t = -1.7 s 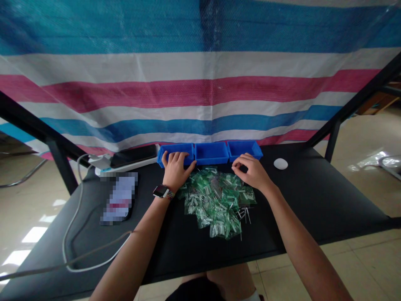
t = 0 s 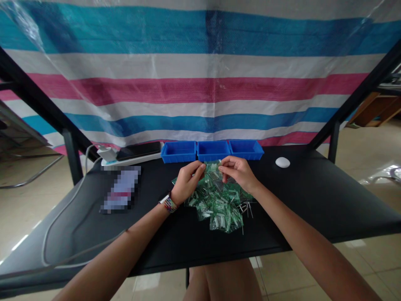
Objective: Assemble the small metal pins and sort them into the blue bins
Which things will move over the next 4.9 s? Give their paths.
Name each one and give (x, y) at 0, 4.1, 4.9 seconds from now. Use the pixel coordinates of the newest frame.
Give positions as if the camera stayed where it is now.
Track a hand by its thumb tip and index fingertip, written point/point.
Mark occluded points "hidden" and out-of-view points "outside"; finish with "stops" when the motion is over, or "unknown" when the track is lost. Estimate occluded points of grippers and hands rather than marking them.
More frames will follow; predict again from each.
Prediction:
small green plastic bag: hidden (229, 168) (222, 160)
right hand: (217, 168)/(221, 167) (234, 168)/(233, 166) (227, 160)/(230, 157)

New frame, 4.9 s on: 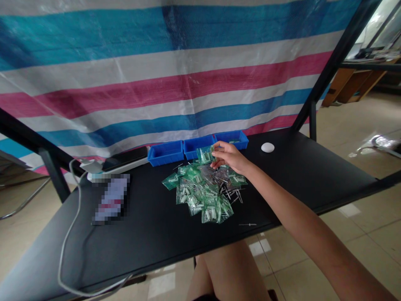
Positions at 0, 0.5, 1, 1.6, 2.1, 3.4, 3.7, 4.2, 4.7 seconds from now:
small green plastic bag: (206, 155) (206, 153) (205, 155) (204, 154) (207, 151) (200, 160) (200, 162) (199, 159) (222, 133)
small metal pin: (248, 224) (253, 234) hidden hidden hidden hidden hidden hidden hidden
right hand: (210, 154)/(213, 150) (211, 153)/(214, 149) (210, 154)/(214, 150) (210, 153)/(213, 150) (211, 150)/(215, 147) (204, 160)/(211, 162) (207, 161)/(205, 163) (205, 156)/(204, 152) (228, 136)/(226, 136)

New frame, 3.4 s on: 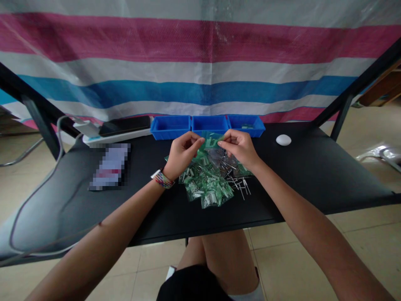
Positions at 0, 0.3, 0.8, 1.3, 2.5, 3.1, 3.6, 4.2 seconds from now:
small green plastic bag: (211, 140) (211, 144) (210, 139) (242, 113) hidden hidden hidden hidden
small green plastic bag: hidden hidden hidden (234, 149) (237, 143) (208, 142) stops
left hand: (207, 140)/(200, 146) (203, 136)/(203, 154) (206, 141)/(202, 143) (194, 133)/(196, 137) (191, 135)/(191, 139) (206, 142)/(200, 147) (210, 145)/(203, 141) (198, 134)/(198, 146)
right hand: (216, 142)/(223, 146) (220, 144)/(216, 145) (219, 137)/(216, 132) (249, 118)/(245, 119) (235, 146)/(234, 145) (215, 140)/(212, 138) (216, 140)/(218, 140) (219, 139)/(218, 137)

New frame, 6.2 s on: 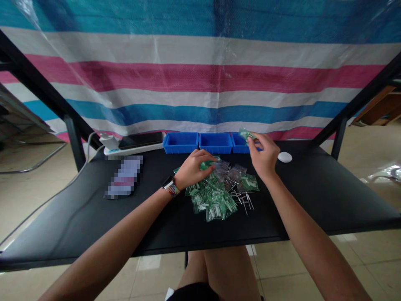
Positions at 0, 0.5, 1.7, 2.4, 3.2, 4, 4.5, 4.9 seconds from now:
small green plastic bag: (246, 135) (243, 143) hidden hidden hidden hidden hidden hidden
small clear plastic bag: hidden (220, 169) (216, 158) (215, 161) hidden hidden hidden hidden
left hand: (216, 167)/(218, 164) (217, 173)/(221, 169) (215, 156)/(212, 162) (208, 149)/(208, 170) (183, 139)/(186, 138) (217, 161)/(212, 168) (212, 155)/(212, 167) (215, 156)/(213, 164)
right hand: (249, 139)/(247, 135) (242, 151)/(239, 137) (222, 160)/(220, 155) (224, 157)/(221, 159) (226, 162)/(222, 163) (222, 156)/(219, 155) (223, 156)/(223, 158) (223, 160)/(218, 156)

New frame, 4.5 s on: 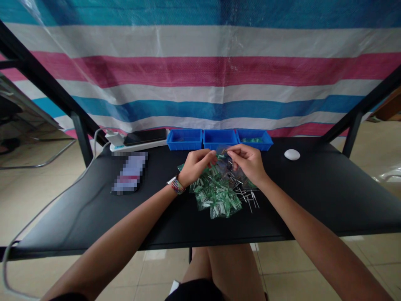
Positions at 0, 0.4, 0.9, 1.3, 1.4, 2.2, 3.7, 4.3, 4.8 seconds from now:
small clear plastic bag: hidden hidden hidden hidden hidden (223, 164) (220, 158) (218, 155) (217, 153)
left hand: (217, 152)/(216, 164) (219, 152)/(217, 161) (217, 152)/(215, 162) (219, 153)/(216, 163) (215, 149)/(213, 157) (206, 150)/(209, 150) (219, 154)/(215, 158) (214, 149)/(207, 164) (216, 150)/(214, 157)
right hand: (228, 153)/(228, 154) (228, 157)/(223, 153) (224, 156)/(224, 156) (221, 159)/(219, 156) (224, 158)/(220, 149) (226, 157)/(221, 159) (230, 155)/(222, 151) (225, 154)/(226, 157) (229, 158)/(218, 152)

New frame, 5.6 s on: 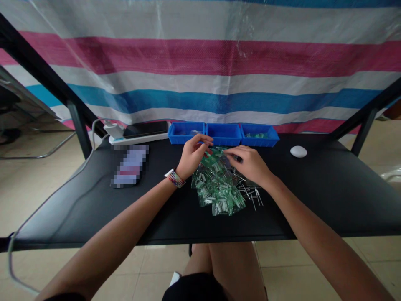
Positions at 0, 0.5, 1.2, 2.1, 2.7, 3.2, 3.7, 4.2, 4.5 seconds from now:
small clear plastic bag: (226, 159) (223, 153) (224, 149) (224, 155) (225, 148) (226, 153) (225, 148) (221, 148) (197, 131)
left hand: (210, 144)/(213, 142) (222, 151)/(219, 151) (224, 157)/(220, 150) (222, 158)/(218, 160) (226, 151)/(222, 154) (220, 153)/(223, 154) (222, 145)/(222, 159) (220, 147)/(218, 149) (198, 131)/(197, 131)
right hand: (228, 157)/(222, 157) (229, 149)/(230, 142) (228, 152)/(229, 149) (234, 144)/(226, 150) (229, 149)/(229, 139) (234, 143)/(229, 147) (232, 145)/(233, 143) (228, 153)/(226, 152) (229, 153)/(229, 144)

